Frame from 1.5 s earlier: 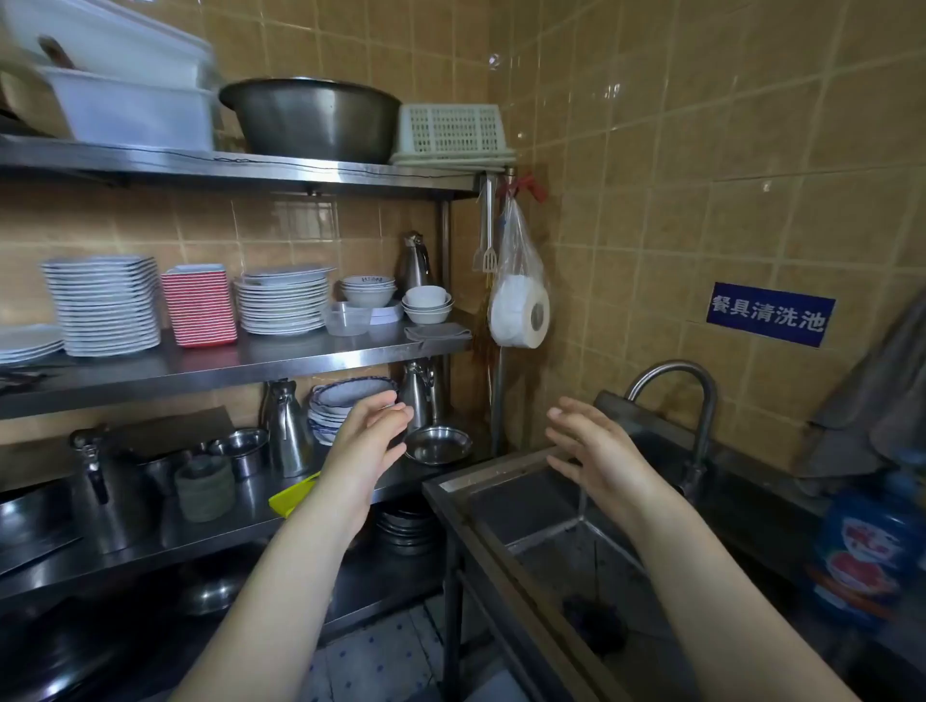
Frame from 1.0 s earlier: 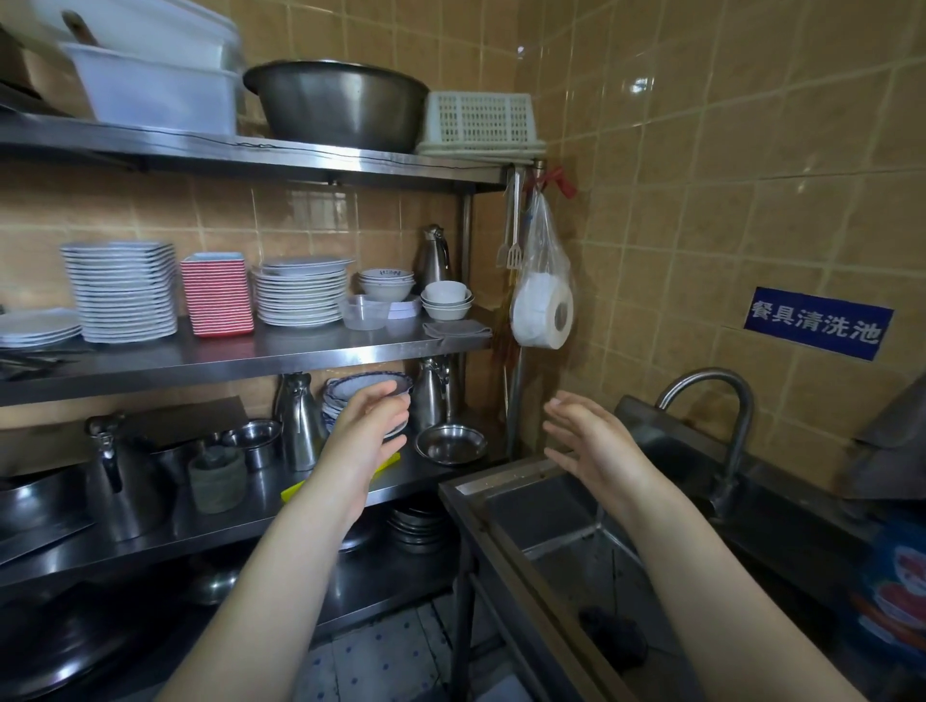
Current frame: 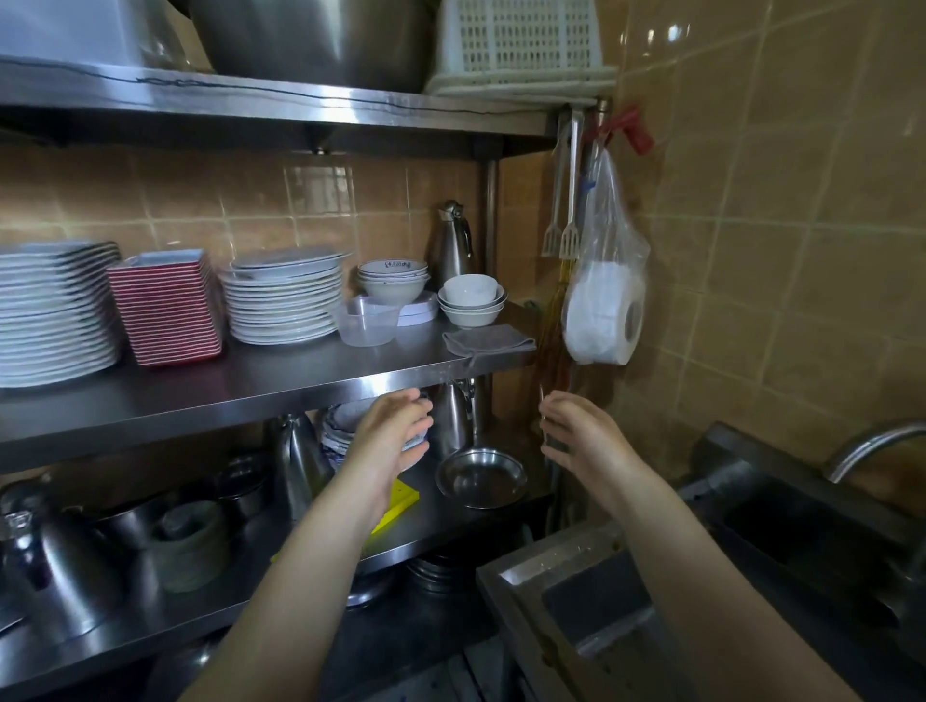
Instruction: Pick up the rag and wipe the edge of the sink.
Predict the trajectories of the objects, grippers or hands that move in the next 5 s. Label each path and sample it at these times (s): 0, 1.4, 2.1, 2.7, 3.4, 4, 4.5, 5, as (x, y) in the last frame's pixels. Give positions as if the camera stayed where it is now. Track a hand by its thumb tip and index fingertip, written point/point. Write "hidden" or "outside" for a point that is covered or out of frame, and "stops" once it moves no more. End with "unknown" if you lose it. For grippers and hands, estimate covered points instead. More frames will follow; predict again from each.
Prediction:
gray cloth rag: (488, 340) (478, 341) (491, 349) (484, 334) (513, 430) (500, 502) (509, 569) (506, 556)
left hand: (425, 401)/(423, 391) (429, 327)/(431, 322) (449, 328)/(451, 319) (452, 328)/(453, 317) (492, 401)/(495, 387) (478, 471)/(483, 456) (507, 530)/(515, 523) (518, 546)/(536, 549)
right hand: (543, 399)/(542, 392) (499, 334)/(512, 334) (498, 336)/(523, 342) (494, 320)/(505, 319) (538, 410)/(547, 417) (532, 490)/(535, 500) (556, 600)/(568, 620) (519, 551)/(525, 544)

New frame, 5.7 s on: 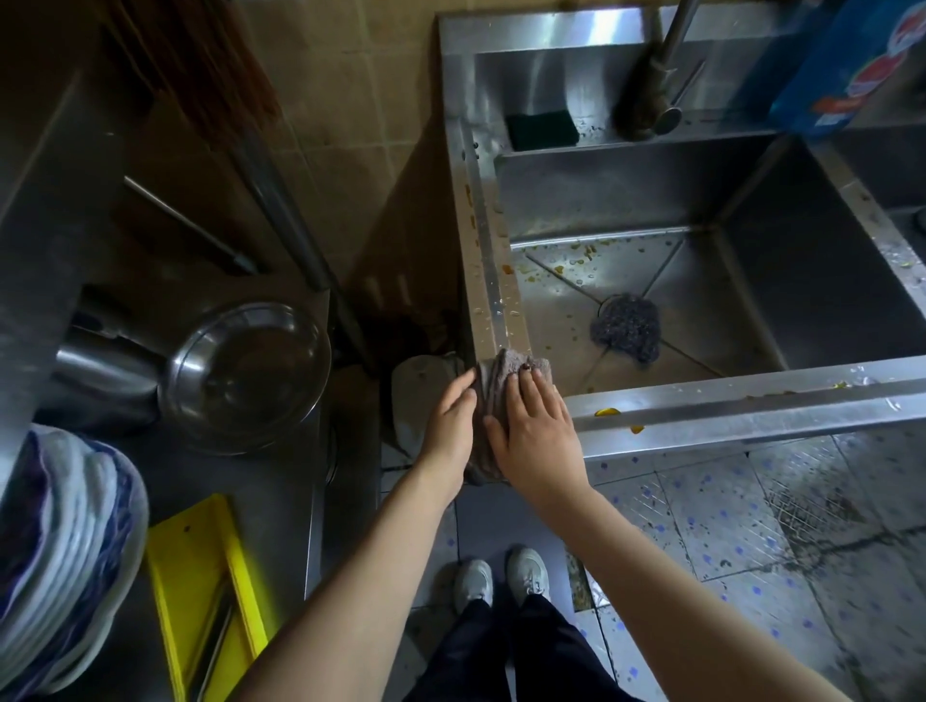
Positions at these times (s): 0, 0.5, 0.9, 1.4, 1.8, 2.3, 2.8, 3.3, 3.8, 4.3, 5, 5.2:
gray cloth rag: (508, 401) (509, 387) (496, 327) (512, 363) (502, 335) (499, 323) (496, 317) (490, 299) (503, 340) (495, 299) (481, 228) (489, 265)
left hand: (471, 390)/(479, 366) (468, 368)/(475, 355) (473, 371)/(481, 367) (471, 365)/(474, 356) (472, 365)/(467, 354) (472, 366)/(471, 359) (474, 365)/(475, 356) (472, 366)/(464, 357) (473, 361)/(468, 351) (463, 280)/(459, 272) stops
right hand: (488, 412)/(514, 371) (487, 406)/(490, 361) (486, 330)/(484, 295) (505, 380)/(497, 339) (486, 336)/(486, 300) (486, 321)/(485, 287) (481, 320)/(482, 286) (476, 295)/(479, 264) (490, 344)/(488, 307) (483, 291)/(481, 259) (470, 226)/(470, 201) (478, 267)/(477, 236)

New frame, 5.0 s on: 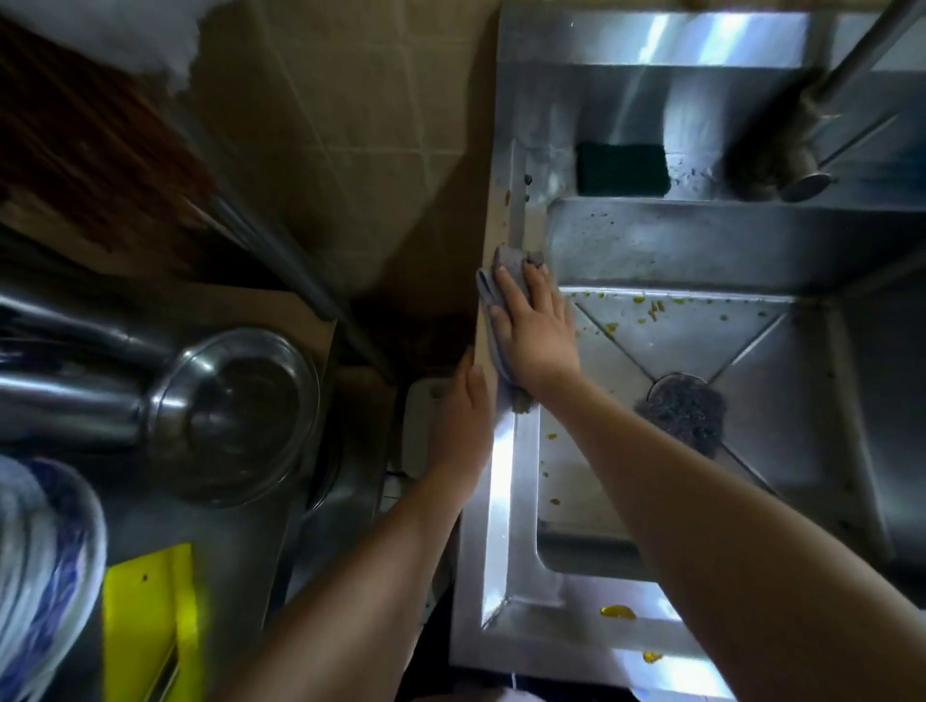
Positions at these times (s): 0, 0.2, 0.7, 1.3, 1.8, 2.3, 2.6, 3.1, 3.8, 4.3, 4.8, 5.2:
gray cloth rag: (511, 304) (510, 361) (512, 286) (513, 337) (514, 270) (527, 336) (533, 309) (504, 222) (514, 188) (515, 184) (514, 213) (532, 179)
left hand: (477, 370)/(475, 349) (474, 366)/(472, 344) (476, 366)/(476, 350) (475, 368)/(475, 346) (473, 365)/(471, 347) (475, 362)/(475, 342) (477, 335)/(467, 309) (489, 239)/(498, 225) (486, 240)/(487, 229) (485, 236)/(485, 238) (486, 236)/(490, 248) (487, 237)/(491, 260)
right hand: (495, 302)/(504, 264) (494, 363)/(502, 318) (492, 282)/(504, 242) (493, 340)/(507, 296) (491, 266)/(509, 226) (522, 332)/(526, 309) (539, 287)/(536, 269) (501, 221)/(506, 194) (505, 186)/(522, 158) (506, 182)/(520, 152) (503, 212)/(519, 180) (517, 171)/(533, 147)

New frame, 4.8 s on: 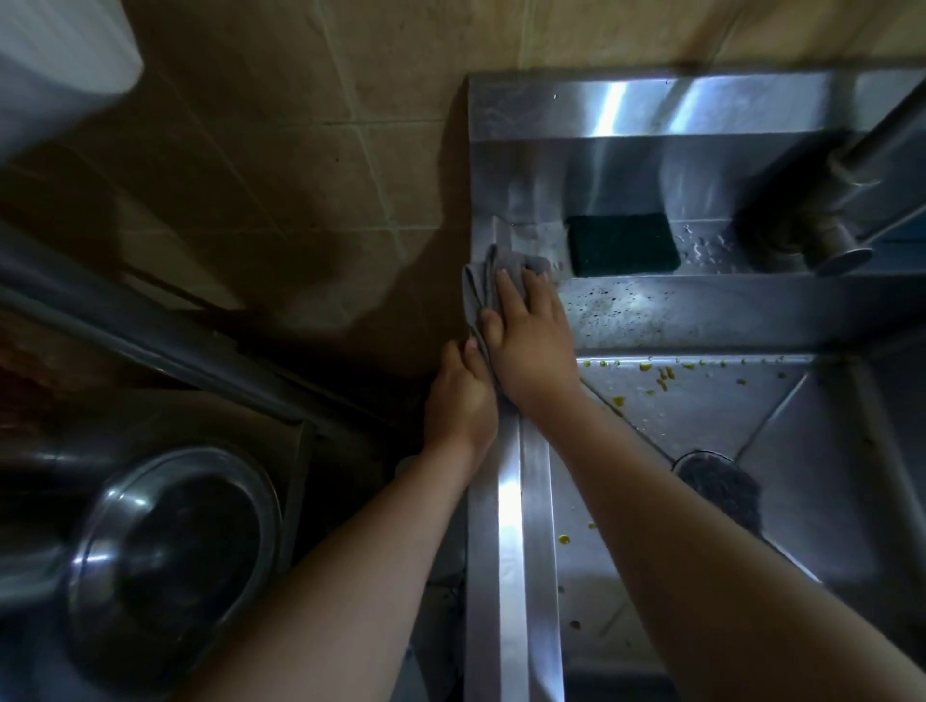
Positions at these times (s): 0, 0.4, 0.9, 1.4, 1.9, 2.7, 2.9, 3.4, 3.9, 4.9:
gray cloth rag: (501, 304) (519, 260) (523, 297) (527, 258) (518, 331) (652, 584) (727, 688) outside outside outside
left hand: (470, 337)/(475, 344) (471, 338)/(477, 357) (469, 336)/(477, 348) (468, 339)/(476, 350) (465, 337)/(464, 347) (495, 525)/(490, 484) (538, 649)/(528, 602) outside outside outside
right hand: (488, 305)/(504, 265) (500, 255)/(516, 223) (502, 303)/(525, 266) (507, 254)/(525, 221) (507, 328)/(527, 292) (676, 556)/(676, 506) (762, 662)/(755, 593) outside outside outside

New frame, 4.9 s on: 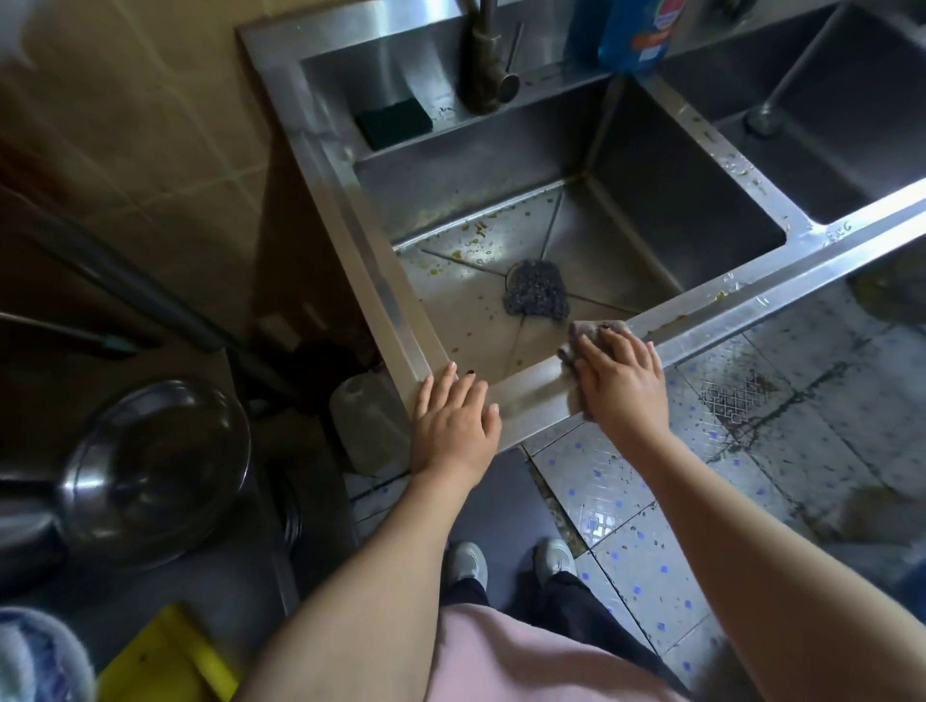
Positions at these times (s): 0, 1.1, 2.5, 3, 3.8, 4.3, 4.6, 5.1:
gray cloth rag: (595, 355) (610, 344) (558, 377) (590, 361) (765, 275) (730, 292) (790, 261) (741, 286)
left hand: (489, 403)/(478, 380) (491, 398)/(479, 375) (493, 399)/(478, 376) (542, 370)/(527, 358) (687, 306)/(657, 290) (676, 308)/(653, 301) stops
right hand: (579, 360)/(582, 339) (592, 339)/(602, 322) (547, 373)/(551, 353) (578, 363)/(583, 339) (760, 278)/(756, 263) (727, 305)/(728, 288) (781, 261)/(780, 243) (737, 299)/(737, 281)

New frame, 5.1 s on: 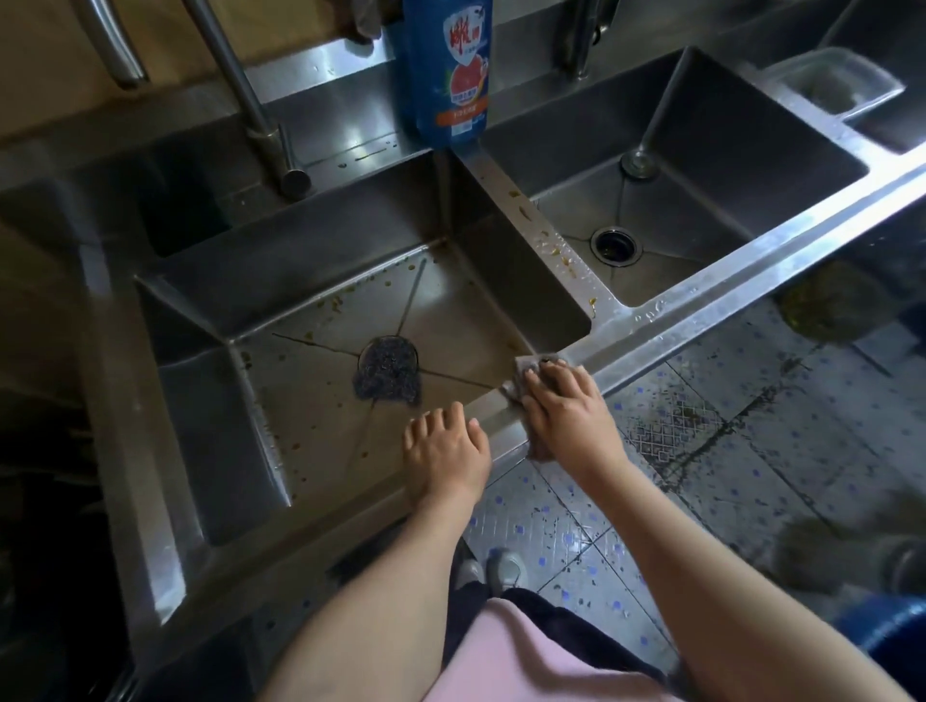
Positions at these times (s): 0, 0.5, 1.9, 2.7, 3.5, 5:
gray cloth rag: (537, 388) (528, 395) (571, 374) (617, 319) (553, 252) (560, 251)
left hand: (468, 419)/(457, 408) (467, 425)/(457, 419) (469, 418)/(456, 401) (565, 340)/(544, 350) (555, 328)/(544, 361) (551, 329)/(540, 357)
right hand: (530, 403)/(535, 381) (514, 400)/(521, 381) (561, 373)/(562, 353) (612, 325)/(594, 297) (545, 253)/(535, 230) (545, 258)/(534, 237)

